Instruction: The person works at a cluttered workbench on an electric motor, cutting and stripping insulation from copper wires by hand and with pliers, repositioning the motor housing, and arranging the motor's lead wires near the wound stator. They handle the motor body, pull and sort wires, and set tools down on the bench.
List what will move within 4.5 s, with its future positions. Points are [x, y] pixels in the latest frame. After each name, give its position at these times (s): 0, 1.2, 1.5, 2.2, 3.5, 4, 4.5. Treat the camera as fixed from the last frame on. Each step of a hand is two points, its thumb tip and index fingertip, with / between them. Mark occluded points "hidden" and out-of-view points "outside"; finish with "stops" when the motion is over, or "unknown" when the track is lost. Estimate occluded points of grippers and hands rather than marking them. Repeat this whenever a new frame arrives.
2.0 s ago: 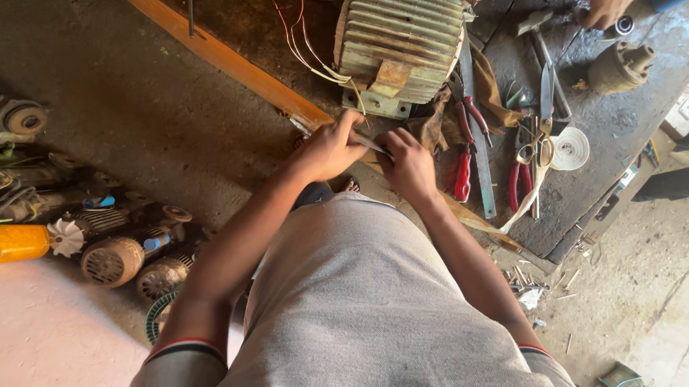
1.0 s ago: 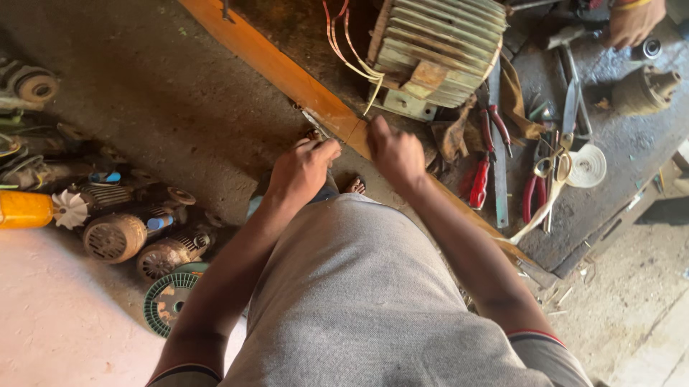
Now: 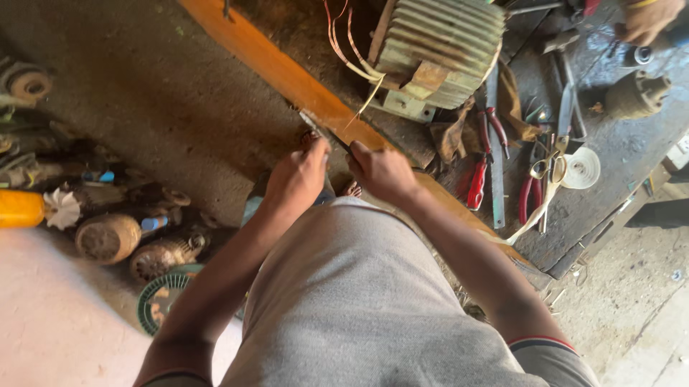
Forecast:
left hand: [326, 151]/[326, 146] [326, 146]/[325, 148] [325, 135]/[327, 131] [338, 151]/[331, 154] [318, 140]/[327, 129] [336, 144]/[331, 148] [323, 143]/[329, 141]
right hand: [352, 149]/[361, 152] [342, 155]/[348, 148] [375, 126]/[381, 120] [350, 152]/[358, 150] [362, 133]/[371, 133] [344, 156]/[352, 157] [355, 134]/[364, 136]

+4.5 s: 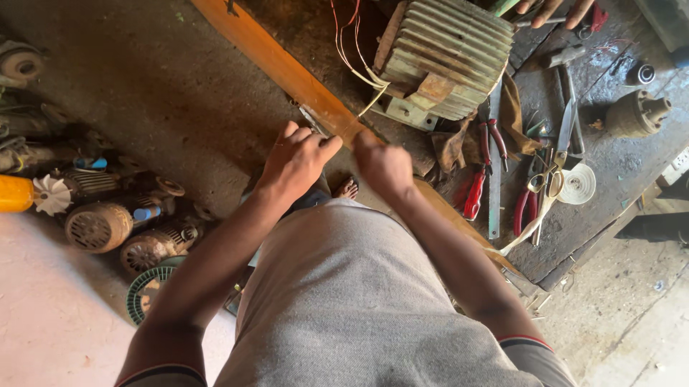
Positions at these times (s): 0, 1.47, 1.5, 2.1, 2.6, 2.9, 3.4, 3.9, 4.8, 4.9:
thin metal scraping blade: hidden [378, 115] [384, 108] hidden hidden hidden hidden [340, 135] [375, 145] [359, 159]
left hand: [322, 146]/[329, 144] [345, 130]/[350, 136] [343, 122]/[349, 126] [321, 147]/[329, 137] [322, 125]/[335, 125] [320, 140]/[332, 134] [359, 147]/[365, 145] [328, 138]/[330, 135] [360, 112]/[355, 106] [372, 105]/[363, 79]
right hand: [355, 138]/[364, 140] [374, 134]/[381, 137] [378, 127]/[386, 132] [355, 143]/[364, 144] [376, 121]/[386, 122] [349, 144]/[360, 142] [376, 119]/[383, 123] [346, 141]/[353, 141] [357, 153]/[352, 147] [348, 166]/[350, 160]

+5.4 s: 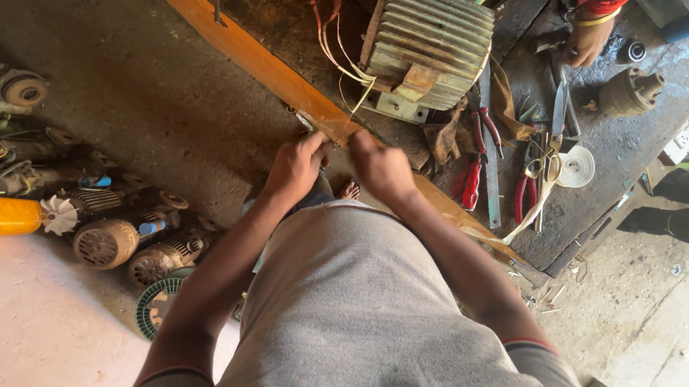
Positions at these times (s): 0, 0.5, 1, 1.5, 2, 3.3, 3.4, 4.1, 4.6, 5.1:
thin metal scraping blade: hidden hidden hidden [338, 152] hidden [365, 115] [363, 117] [347, 128] [337, 136] hidden
left hand: [323, 145]/[330, 138] [328, 145]/[321, 150] [316, 147]/[326, 134] [328, 149]/[327, 145] [315, 145]/[328, 128] [329, 139]/[327, 138] [319, 136]/[320, 129] [341, 151]/[347, 153] [318, 143]/[322, 133] [324, 131]/[325, 129]
right hand: [351, 146]/[358, 141] [358, 130]/[363, 133] [356, 131]/[366, 133] [338, 159]/[347, 152] [342, 145]/[349, 138] [363, 132]/[372, 133] [358, 134]/[361, 129] [359, 140]/[364, 137] [344, 150]/[352, 152] [364, 133]/[368, 126]

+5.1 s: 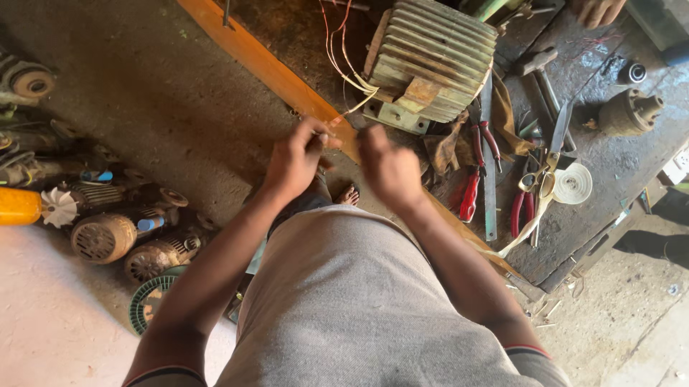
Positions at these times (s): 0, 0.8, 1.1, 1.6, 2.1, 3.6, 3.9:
copper lead wire with cream sleeve: [361, 103] [343, 105] [338, 104] [333, 105] [359, 108] stops
left hand: [325, 137]/[326, 135] [305, 146]/[309, 140] [282, 137]/[291, 135] [302, 143]/[309, 139] [312, 147]/[325, 138] [318, 143]/[323, 159] [313, 155]/[313, 167]
right hand: [364, 141]/[368, 134] [340, 154]/[347, 132] [326, 151]/[326, 142] [333, 146]/[339, 135] [337, 156]/[345, 152] [341, 151]/[351, 152] [339, 152]/[341, 141]

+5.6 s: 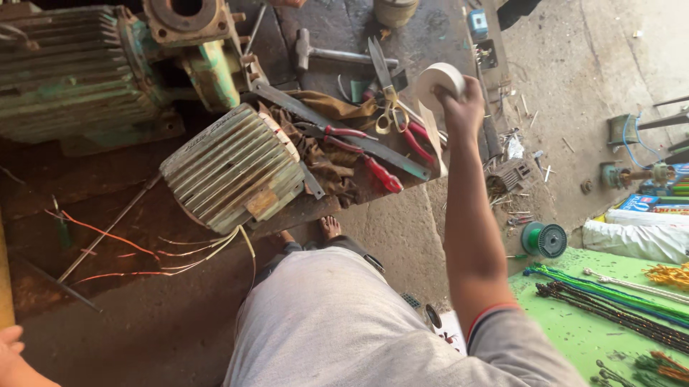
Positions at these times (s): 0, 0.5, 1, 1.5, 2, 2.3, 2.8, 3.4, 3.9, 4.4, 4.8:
ribbed motor housing with wound stator: [234, 170] [234, 170] [234, 170] [234, 170] [234, 170] [234, 170] [234, 170] [234, 170] [234, 170] [234, 170] [255, 164]
roll of white cotton tape: [440, 85] [450, 160] [413, 163] [360, 224] [363, 251] [285, 212] outside hidden hidden hidden hidden
right hand: [431, 78]/[457, 61] [461, 171]/[431, 135] [396, 173]/[409, 139] [360, 219]/[351, 185] [371, 221]/[350, 200] [313, 203]/[305, 177] [313, 236]/[296, 209] [307, 234]/[303, 212] [369, 161]/[383, 135] [369, 134]/[384, 100] [335, 142]/[329, 113]

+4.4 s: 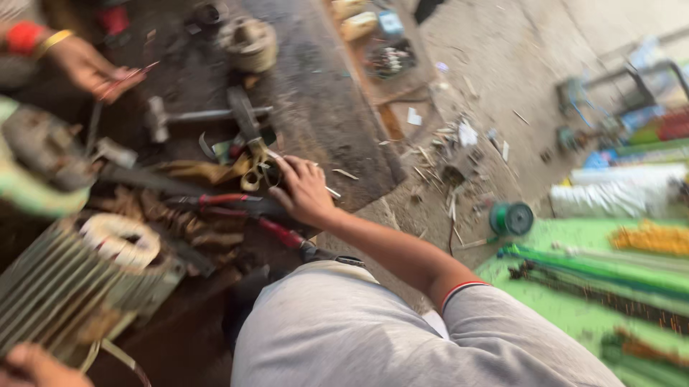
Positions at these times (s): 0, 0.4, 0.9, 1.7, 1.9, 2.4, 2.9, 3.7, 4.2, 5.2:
ribbed motor housing with wound stator: [75, 296] [100, 283] [75, 292] [116, 278] [188, 217] [321, 134] [370, 64] [351, 81] [366, 81] [360, 45]
right hand: [269, 188]/[277, 150] [223, 211]/[213, 180] [154, 265]/[153, 231] [202, 310]/[192, 264] [259, 259]/[234, 214] [338, 142]/[319, 146] [352, 64]/[338, 59] [370, 46]/[351, 34] [395, 80]/[389, 61] [399, 14]/outside

